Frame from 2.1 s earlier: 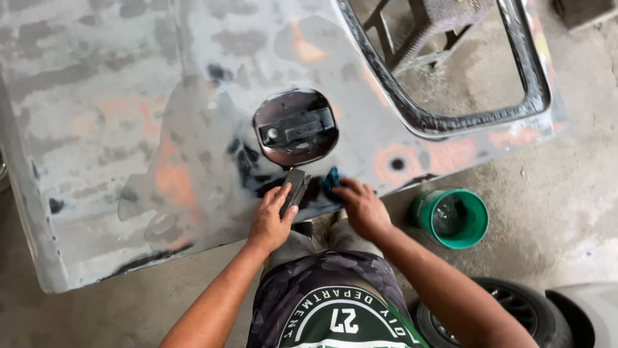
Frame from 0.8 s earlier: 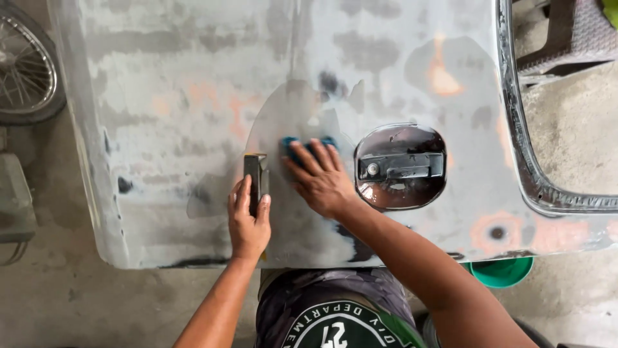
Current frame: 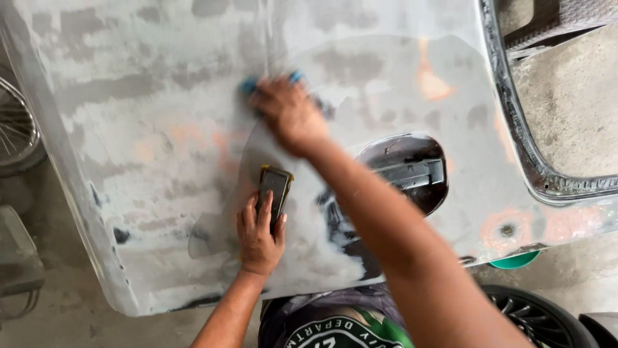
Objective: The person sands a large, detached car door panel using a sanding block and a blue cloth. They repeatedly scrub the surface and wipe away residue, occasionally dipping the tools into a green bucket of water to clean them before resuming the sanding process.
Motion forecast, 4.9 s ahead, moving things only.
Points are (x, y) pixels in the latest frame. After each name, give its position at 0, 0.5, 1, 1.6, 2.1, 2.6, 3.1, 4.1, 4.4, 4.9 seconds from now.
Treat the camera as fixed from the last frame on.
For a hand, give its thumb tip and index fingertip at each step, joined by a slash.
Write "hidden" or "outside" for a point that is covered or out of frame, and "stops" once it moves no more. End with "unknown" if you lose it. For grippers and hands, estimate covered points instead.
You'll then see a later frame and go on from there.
black sanding block with yellow sandpaper: (271, 203) (283, 180) (295, 152) (447, 107) (452, 73) (458, 83) (459, 82) (428, 44) (405, 85) (349, 87)
blue cloth: (272, 87) (512, 134) (324, 95) (514, 152) (509, 154) (509, 151) (511, 152) (516, 149) stops
left hand: (284, 215)/(269, 191) (297, 192)/(285, 166) (313, 162)/(295, 137) (455, 124)/(475, 93) (460, 87)/(483, 46) (468, 95)/(486, 57) (465, 95)/(489, 56) (446, 68)/(450, 13) (431, 79)/(408, 70) (366, 105)/(383, 70)
right hand: (268, 117)/(254, 96) (498, 139)/(521, 122) (336, 126)/(324, 98) (517, 170)/(535, 151) (518, 169)/(536, 148) (518, 171)/(537, 148) (520, 170)/(539, 147) (523, 169)/(542, 147) (525, 167)/(541, 146) (513, 160)/(532, 141)

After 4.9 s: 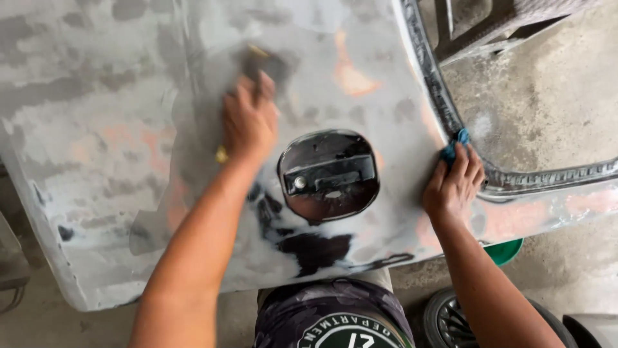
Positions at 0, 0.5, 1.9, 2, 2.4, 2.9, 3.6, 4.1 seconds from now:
black sanding block with yellow sandpaper: (251, 97) (224, 58) (241, 182) (213, 141) (210, 197) (215, 223) (215, 222) (208, 235)
blue cloth: (455, 148) (403, 96) (408, 99) (406, 100) (407, 96) (175, 57) outside (238, 122)
left hand: (277, 113)/(280, 79) (256, 73)/(255, 35) (248, 189)/(260, 166) (229, 152)/(230, 124) (222, 211)/(228, 185) (230, 239)/(223, 213) (229, 233)/(220, 208) (223, 247)/(219, 223)
right hand: (437, 160)/(453, 140) (381, 109)/(409, 87) (385, 111)/(412, 90) (386, 111)/(412, 88) (392, 111)/(416, 91) (179, 96)/(166, 78) (260, 26)/outside (253, 142)/(238, 125)

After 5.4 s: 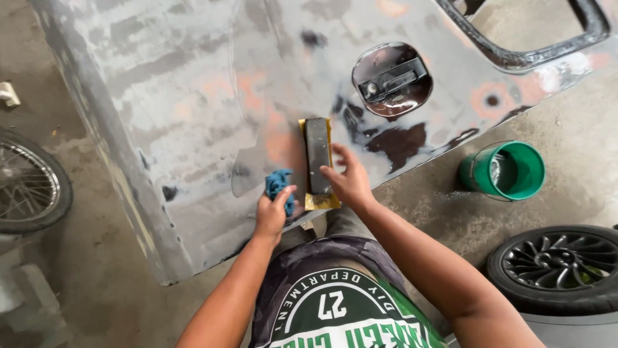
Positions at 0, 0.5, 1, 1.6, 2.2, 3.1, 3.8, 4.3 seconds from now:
black sanding block with yellow sandpaper: (318, 158) (353, 143) (359, 134) (365, 134) (372, 141) (337, 62) (340, 63) (365, 144)
blue cloth: (280, 188) (252, 213) (290, 156) (282, 80) stops
left hand: (288, 189)/(293, 185) (263, 218)/(250, 206) (302, 163)/(287, 139) (299, 80)/(278, 61) stops
right hand: (318, 171)/(322, 149) (345, 156)/(341, 124) (350, 138)/(351, 109) (359, 149)/(358, 122) (364, 155)/(364, 128) (329, 74)/(332, 44) (331, 77)/(333, 46) (359, 158)/(355, 133)

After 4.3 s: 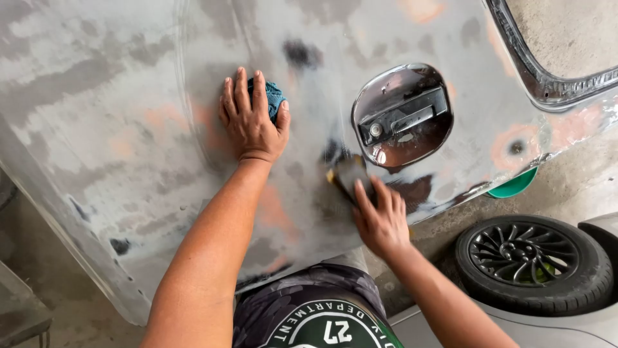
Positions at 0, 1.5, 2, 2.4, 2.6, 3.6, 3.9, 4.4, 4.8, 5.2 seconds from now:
black sanding block with yellow sandpaper: (367, 198) (375, 97) (354, 0) (370, 6) outside (395, 48) outside (391, 56) outside (418, 57)
blue cloth: (265, 100) (264, 77) (292, 33) (292, 33) (288, 40) (291, 32) (286, 38) (290, 40) (283, 45) (286, 38)
left hand: (284, 101)/(259, 71) (286, 79)/(256, 54) (310, 32)/(283, 3) (309, 33)/(280, 7) (310, 36)/(280, 10) (308, 32)/(280, 7) (304, 35)/(275, 11) (305, 39)/(275, 19) stops
right hand: (356, 211)/(357, 184) (363, 118)/(354, 81) (344, 27)/outside (358, 28)/outside outside (386, 68)/(373, 33) (351, 5)/outside (379, 77)/(363, 41) outside (406, 77)/(392, 44)

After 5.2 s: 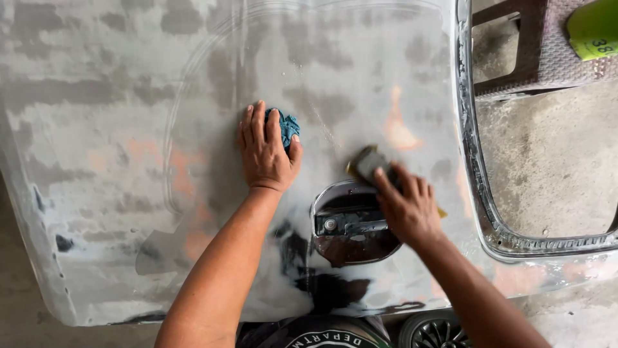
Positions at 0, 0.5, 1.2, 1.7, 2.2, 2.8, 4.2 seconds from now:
black sanding block with yellow sandpaper: (394, 188) (350, 145) (315, 108) (323, 42) (361, 155) (347, 153) (363, 131)
blue cloth: (280, 129) (278, 129) (274, 129) (272, 132) (273, 126) (251, 136) (281, 123)
left hand: (293, 136)/(273, 110) (291, 136)/(270, 110) (291, 136)/(269, 110) (287, 137)/(268, 109) (289, 135)/(267, 108) (326, 278)/(325, 280) (307, 133)/(292, 102)
right hand: (380, 197)/(374, 168) (337, 155)/(329, 122) (308, 119)/(294, 83) (308, 56)/(304, 8) (348, 169)/(346, 138) (334, 160)/(336, 127) (350, 142)/(346, 106)

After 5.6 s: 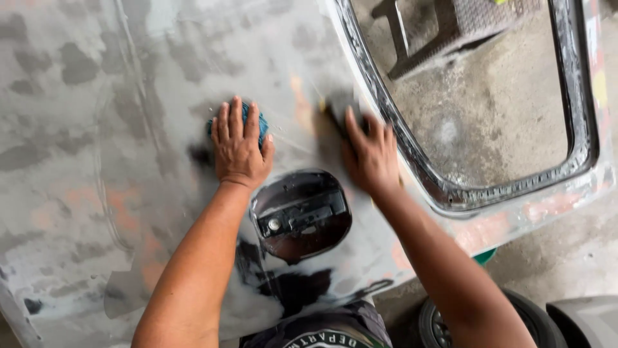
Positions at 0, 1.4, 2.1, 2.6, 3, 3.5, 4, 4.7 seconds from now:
black sanding block with yellow sandpaper: (360, 140) (311, 56) (336, 119) (356, 148) (337, 70) (356, 174) (375, 180) (379, 177)
blue cloth: (242, 125) (226, 122) (225, 121) (220, 121) (222, 122) (223, 116) (310, 24) (211, 100)
left hand: (269, 136)/(253, 103) (249, 131)/(234, 100) (248, 131)/(235, 100) (244, 133)/(228, 102) (247, 132)/(230, 101) (243, 128)/(226, 96) (330, 37)/(324, 3) (225, 116)/(205, 88)
right hand: (346, 146)/(348, 110) (302, 63)/(297, 20) (326, 129)/(320, 95) (343, 152)/(346, 120) (322, 71)/(326, 32) (345, 185)/(347, 156) (364, 188)/(370, 158) (367, 185)/(374, 156)

